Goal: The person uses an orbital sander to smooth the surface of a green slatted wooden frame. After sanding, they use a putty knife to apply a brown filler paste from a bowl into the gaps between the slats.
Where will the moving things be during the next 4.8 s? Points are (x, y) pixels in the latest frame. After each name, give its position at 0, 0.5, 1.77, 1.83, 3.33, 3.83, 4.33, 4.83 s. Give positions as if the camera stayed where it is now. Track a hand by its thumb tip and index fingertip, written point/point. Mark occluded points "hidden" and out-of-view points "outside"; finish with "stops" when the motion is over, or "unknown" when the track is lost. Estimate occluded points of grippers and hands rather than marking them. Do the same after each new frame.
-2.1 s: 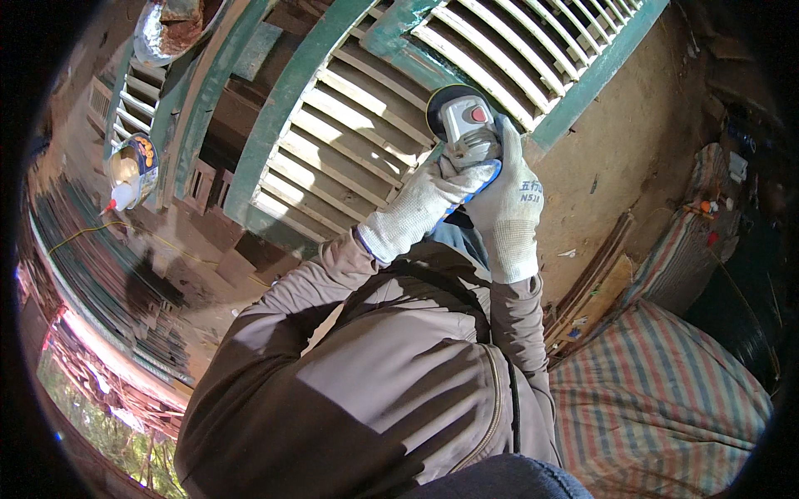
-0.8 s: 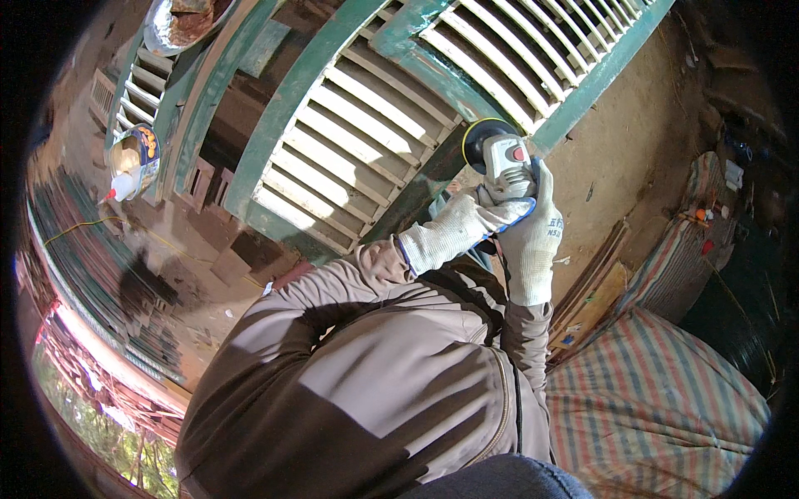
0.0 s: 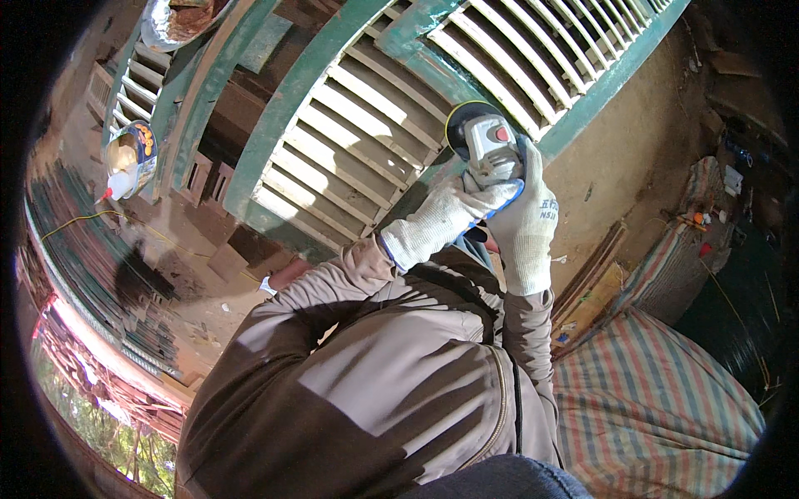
gray electric sander with yellow-rimmed disc: (491, 156) (522, 192) (542, 226) (542, 228) (497, 172) (517, 193) (523, 197) (508, 167)
left hand: (471, 158)/(502, 160) (497, 198)/(526, 198) (513, 250)/(534, 238) (521, 257)/(538, 243) (498, 205)/(509, 189) (503, 212)/(524, 206) (507, 211)/(528, 208) (509, 189)/(511, 183)
right hand: (477, 176)/(523, 137) (501, 208)/(550, 178) (522, 236)/(568, 218) (522, 234)/(569, 217) (490, 197)/(534, 164) (499, 211)/(548, 181) (503, 211)/(554, 185) (494, 191)/(542, 161)

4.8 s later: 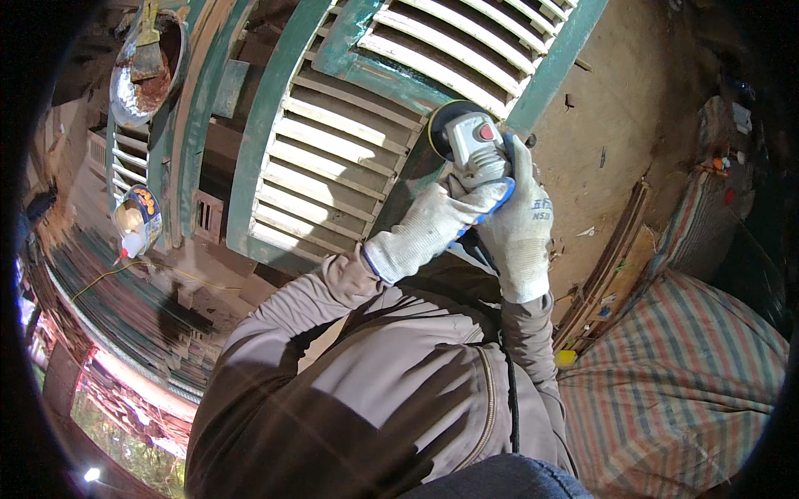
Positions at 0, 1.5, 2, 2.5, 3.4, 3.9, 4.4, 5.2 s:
gray electric sander with yellow-rimmed disc: (478, 155) (559, 204) (546, 225) (552, 170) (568, 134) (570, 131) (574, 124) (666, 158)
left hand: (485, 178)/(490, 170) (561, 242)/(555, 238) (547, 271)/(547, 248) (578, 203)/(583, 183) (598, 154)/(598, 136) (605, 148)/(602, 137) (603, 143)/(604, 130) (518, 164)/(464, 125)
right hand: (466, 184)/(512, 139) (536, 214)/(581, 193) (526, 241)/(572, 209) (548, 200)/(567, 140) (568, 165)/(567, 102) (571, 163)/(570, 99) (574, 155)/(573, 97) (681, 123)/(673, 109)

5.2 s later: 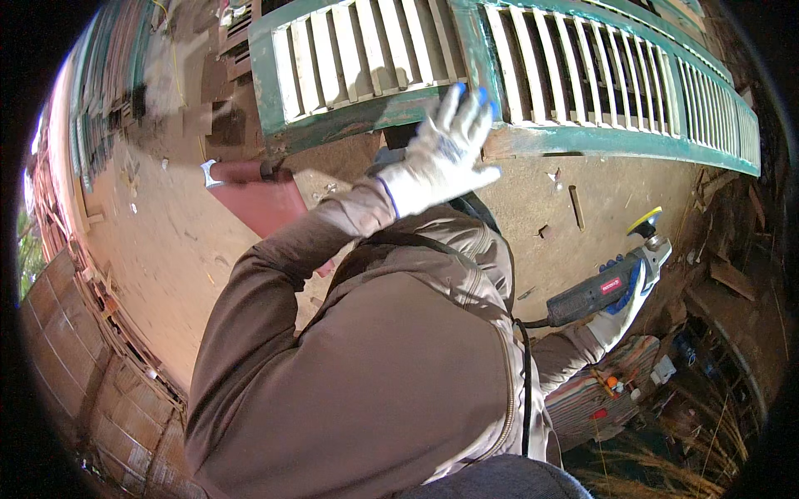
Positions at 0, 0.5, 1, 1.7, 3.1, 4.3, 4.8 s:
gray electric sander with yellow-rimmed disc: (605, 286) (595, 286) (593, 287) (584, 299) (342, 33) (292, 45) (296, 47)
metal bowl of brown filler paste: outside outside outside outside outside outside (566, 25)
left hand: (494, 174)/(490, 107) (496, 193)/(492, 124) (487, 93)/(474, 38) (498, 116)/(491, 55) (342, 87)/(318, 65) (295, 97)/(251, 70) (467, 8)/(500, 10)
right hand: (641, 265)/(639, 257) (635, 277)/(625, 260) (636, 286)/(626, 263) (628, 305)/(625, 282) (416, 59)/(436, 39) outside (614, 62)/(629, 49)

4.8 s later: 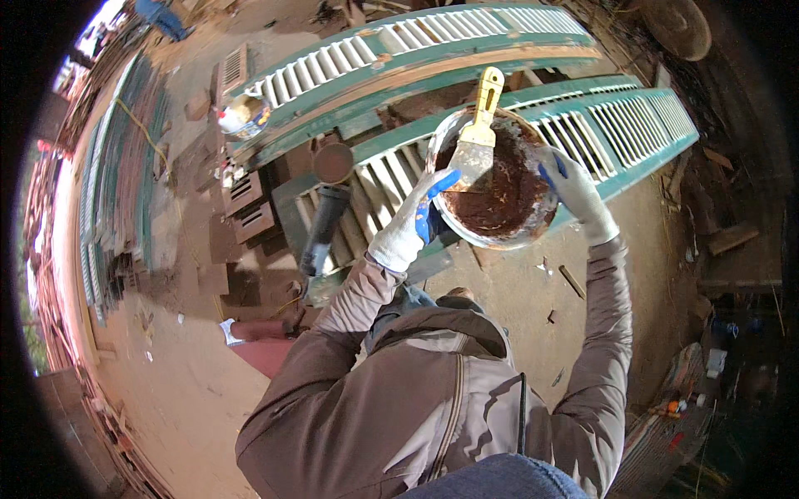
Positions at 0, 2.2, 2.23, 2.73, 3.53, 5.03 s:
metal bowl of brown filler paste: (493, 178) (422, 234) (413, 236) (390, 237) (388, 232) (382, 225)
yellow-handled putty knife: (479, 132) (508, 279) (511, 279) (475, 266) (463, 262) (443, 260)
left hand: (435, 176)/(453, 166) (375, 242)/(367, 215) (364, 240)/(359, 217) (342, 254)/(345, 236) (337, 248)/(345, 234) (337, 242)/(345, 228)
right hand: (536, 162)/(543, 143) (524, 271)/(527, 255) (531, 272)/(535, 257) (503, 287)/(503, 264) (496, 281)/(494, 259) (485, 286)/(477, 270)

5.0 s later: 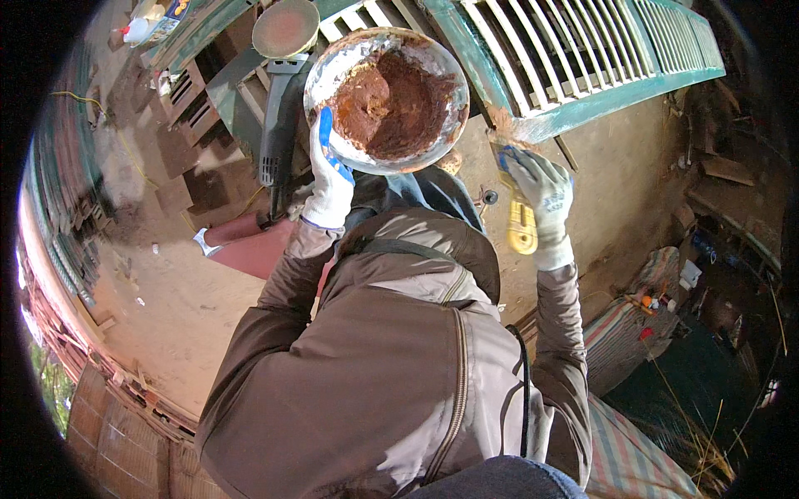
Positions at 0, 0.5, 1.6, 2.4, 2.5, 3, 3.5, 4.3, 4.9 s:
yellow-handled putty knife: (513, 185) (531, 196) (496, 157) (531, 181) (548, 179) (535, 209) (522, 214) (509, 188) (509, 191)
right hand: (514, 177)/(507, 158) (525, 180)/(523, 159) (501, 145)/(497, 115) (525, 167)/(524, 149) (537, 165)/(539, 146) (529, 190)/(532, 166) (516, 197)/(515, 174) (514, 173)/(508, 154) (512, 171)/(505, 158)

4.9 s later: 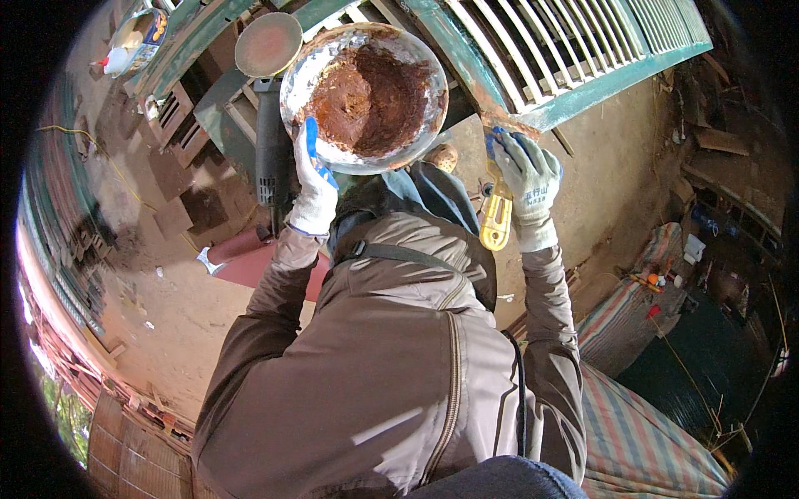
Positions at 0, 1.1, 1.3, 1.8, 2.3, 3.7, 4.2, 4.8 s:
metal bowl of brown filler paste: (363, 99) (367, 122) (371, 147) (372, 151) (376, 157) (378, 154) stops
yellow-handled putty knife: (502, 180) (492, 95) (447, 54) (449, 70) (439, 79) (457, 42) (462, 56) (449, 52)
left hand: (298, 137)/(302, 116) (335, 177)/(321, 151) (320, 205)/(319, 184) (339, 206)/(330, 181) (339, 220)/(331, 186) (342, 200)/(327, 174) (338, 200)/(321, 173) (339, 198)/(329, 176)
right hand: (502, 160)/(494, 147) (489, 83)/(487, 62) (454, 51)/(452, 18) (448, 74)/(445, 47) (449, 73)/(443, 49) (459, 44)/(453, 24) (461, 66)/(464, 40) (458, 59)/(452, 33)

